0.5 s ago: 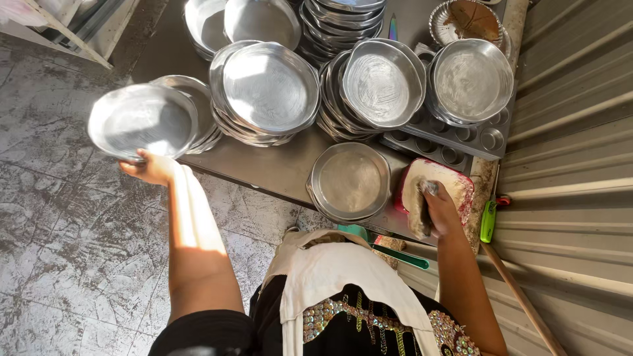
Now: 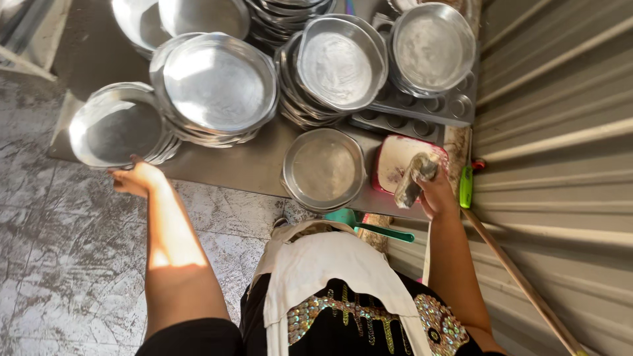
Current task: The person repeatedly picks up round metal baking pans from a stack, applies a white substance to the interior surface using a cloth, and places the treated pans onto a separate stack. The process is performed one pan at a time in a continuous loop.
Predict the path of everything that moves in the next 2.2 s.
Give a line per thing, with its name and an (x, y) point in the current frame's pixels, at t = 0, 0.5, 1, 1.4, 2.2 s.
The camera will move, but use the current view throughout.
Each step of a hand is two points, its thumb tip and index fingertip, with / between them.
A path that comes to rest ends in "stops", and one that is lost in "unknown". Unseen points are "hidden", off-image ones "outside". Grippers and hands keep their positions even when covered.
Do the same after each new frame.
round metal baking pan: (323, 169) (323, 169) (321, 168) (327, 160) (348, 138)
greasy gray cloth: (414, 179) (396, 188) (400, 164) (364, 153) (327, 178)
left hand: (132, 153)/(108, 167) (291, 175)/(278, 160) (282, 166)/(276, 162) (295, 145)/(296, 139) (314, 141)/(314, 119)
right hand: (417, 176)/(423, 160) (400, 194)/(392, 177) (402, 172)/(406, 158) (367, 157)/(371, 140) (335, 186)/(343, 160)

